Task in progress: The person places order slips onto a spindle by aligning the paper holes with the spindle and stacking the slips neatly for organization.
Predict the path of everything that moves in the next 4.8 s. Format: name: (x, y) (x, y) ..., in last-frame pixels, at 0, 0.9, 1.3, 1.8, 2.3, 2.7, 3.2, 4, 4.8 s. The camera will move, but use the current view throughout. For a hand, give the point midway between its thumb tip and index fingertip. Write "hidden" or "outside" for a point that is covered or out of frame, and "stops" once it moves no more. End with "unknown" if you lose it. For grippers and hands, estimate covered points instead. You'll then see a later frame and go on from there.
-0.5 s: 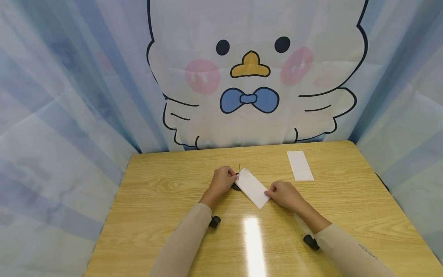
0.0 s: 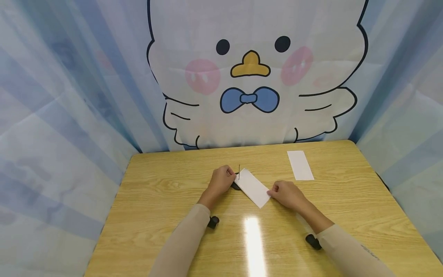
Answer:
right hand: (271, 193) (291, 176) (303, 168) (307, 168) (309, 173) (309, 174) (311, 174) (309, 174) (316, 168)

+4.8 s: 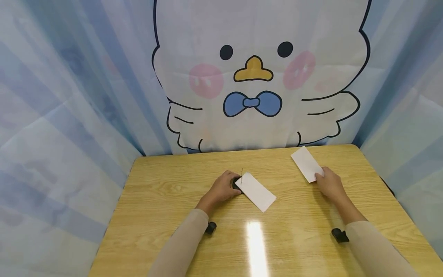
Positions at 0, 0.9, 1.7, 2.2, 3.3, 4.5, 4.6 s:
white paper order slip: (307, 164) (311, 156) (299, 149) (282, 152) (264, 163) (258, 174) (258, 174)
left hand: (242, 183) (239, 178) (237, 161) (243, 154) (245, 155) (239, 166) (239, 166)
right hand: (319, 171) (323, 164) (312, 157) (297, 158) (280, 166) (272, 177) (272, 178)

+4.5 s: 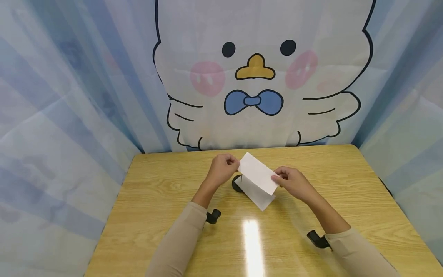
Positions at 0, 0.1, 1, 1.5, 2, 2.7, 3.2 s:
white paper order slip: (259, 173) (259, 173) (258, 177) (257, 178) (257, 182) (256, 187) (256, 190)
left hand: (240, 164) (240, 165) (241, 166) (240, 167) (241, 171) (240, 178) (240, 180)
right hand: (272, 176) (272, 177) (271, 181) (270, 183) (271, 187) (272, 193) (272, 196)

